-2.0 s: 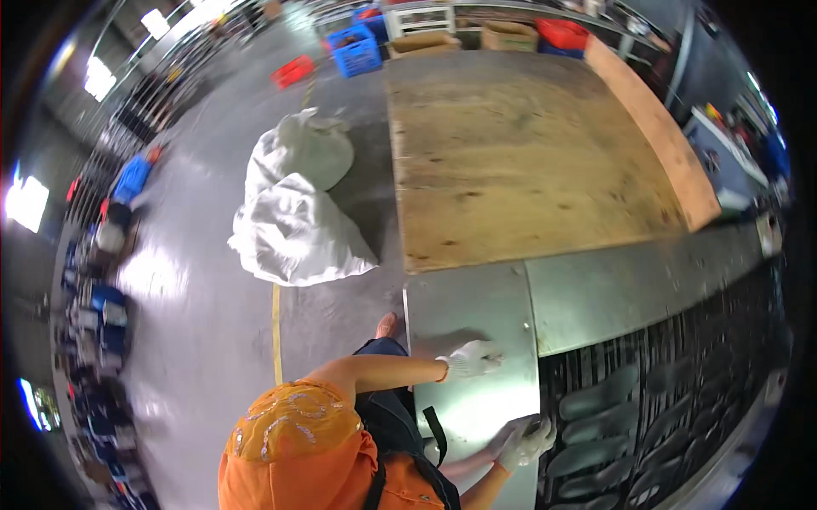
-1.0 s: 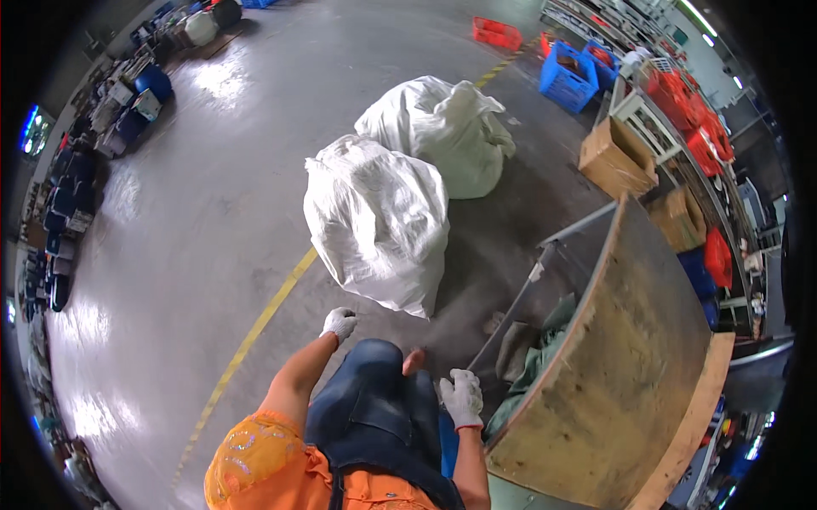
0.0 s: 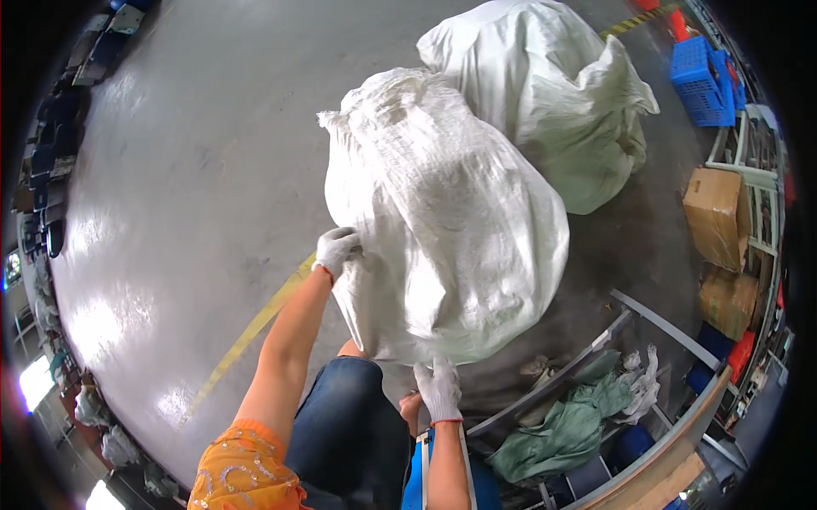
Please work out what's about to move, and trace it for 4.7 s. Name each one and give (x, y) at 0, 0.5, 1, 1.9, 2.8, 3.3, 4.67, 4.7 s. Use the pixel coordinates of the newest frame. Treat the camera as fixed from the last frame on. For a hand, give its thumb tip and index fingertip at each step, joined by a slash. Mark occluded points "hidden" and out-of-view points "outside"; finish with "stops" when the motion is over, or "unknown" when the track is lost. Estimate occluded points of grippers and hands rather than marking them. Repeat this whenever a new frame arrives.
white woven sack: (440, 219) (430, 219) (480, 301) (454, 262) (480, 432) outside outside outside
left hand: (356, 235)/(353, 231) (364, 258)/(364, 253) (367, 253)/(361, 220) (391, 193)/(399, 192) (372, 340)/(386, 335) unknown
right hand: (417, 366)/(433, 354) (438, 260)/(447, 248) (493, 446)/(491, 438) (436, 361)/(432, 355) outside/(509, 508) outside unknown

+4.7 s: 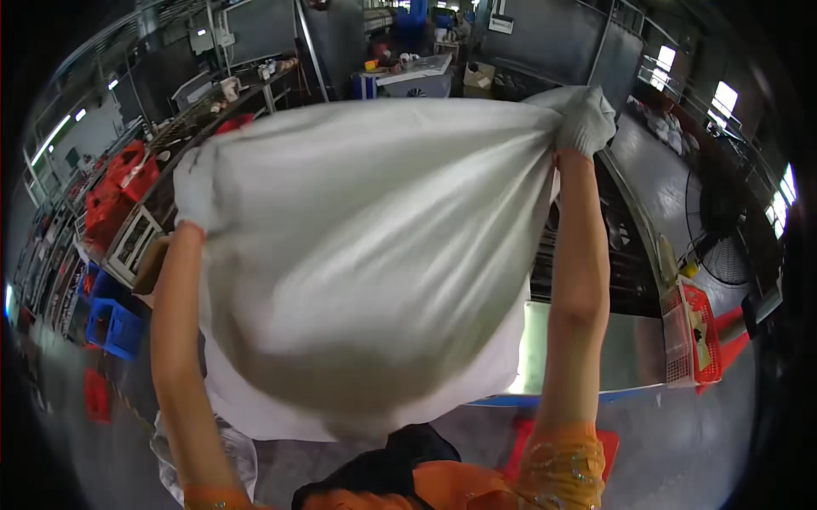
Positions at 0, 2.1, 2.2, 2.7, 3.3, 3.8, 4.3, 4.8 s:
white woven sack: (370, 261) (383, 124) (367, 154) (347, 235) (356, 251) (243, 144) (230, 109) (261, 104)
right hand: (588, 96)/(581, 98) outside outside (524, 176)/(534, 168) (526, 271)/(513, 262) (169, 70)/(180, 74) (234, 2)/outside outside

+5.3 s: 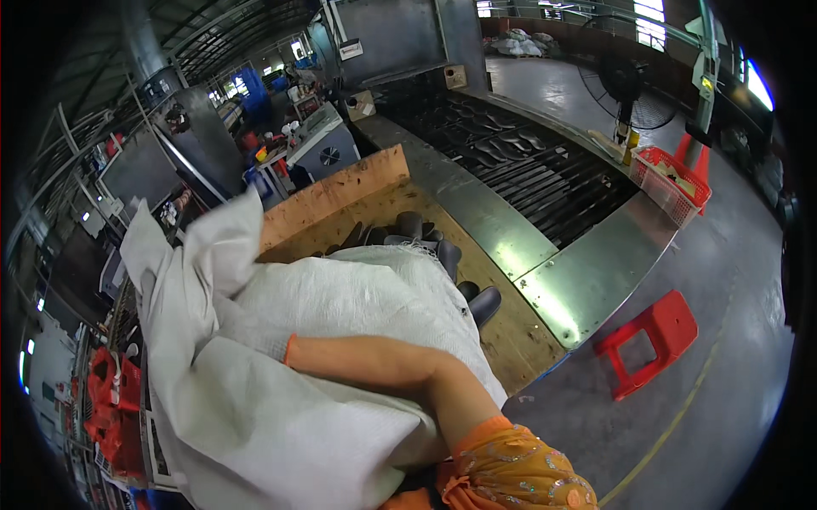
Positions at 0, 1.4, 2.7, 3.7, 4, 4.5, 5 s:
white woven sack: (306, 363) (357, 354) (349, 312) (346, 301) (341, 304) (338, 315) (348, 300)
right hand: (199, 306)/(195, 281) (495, 391)/(501, 368) (355, 417)/(363, 416) (367, 348)/(371, 341) (381, 328)/(384, 321) (388, 388)/(386, 373) (533, 403)/(536, 395)

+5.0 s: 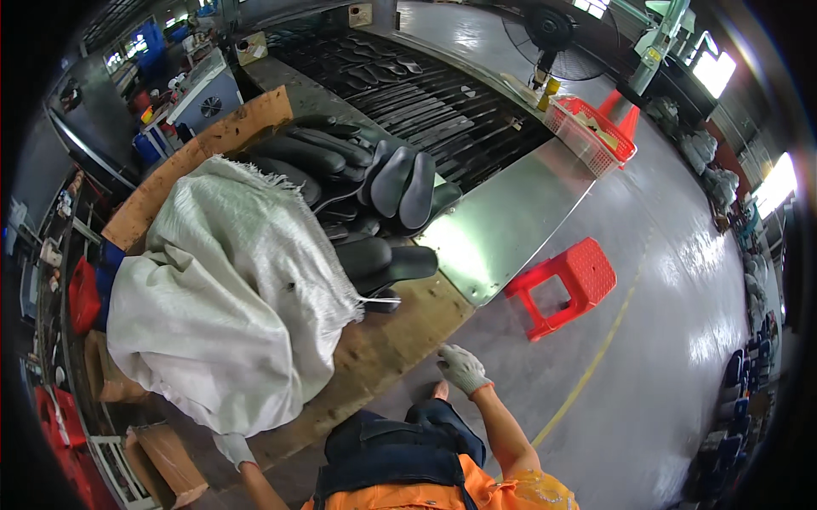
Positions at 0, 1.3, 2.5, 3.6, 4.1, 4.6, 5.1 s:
dark insole: hidden hidden (487, 184) (458, 146) (455, 142) (446, 139) (446, 139)
dark insole: hidden hidden (464, 205) (466, 150) (466, 150) (464, 128) (461, 114)
dark insole: hidden hidden hidden (485, 142) (489, 126) (492, 115) (492, 115)
dark insole: hidden hidden (475, 169) (512, 122) (506, 115) stops
left hand: (228, 419)/(222, 417) (432, 231)/(431, 233) (476, 212)/(457, 214) (442, 167)/(432, 169) (448, 167)/(425, 172) (412, 201)/(397, 201) (339, 187)/(311, 191)
right hand: (439, 364)/(440, 354) (410, 176)/(387, 153) (496, 205)/(471, 204) (519, 139)/(525, 131) (498, 146)/(498, 133) (466, 157)/(460, 142) (367, 170)/(357, 163)

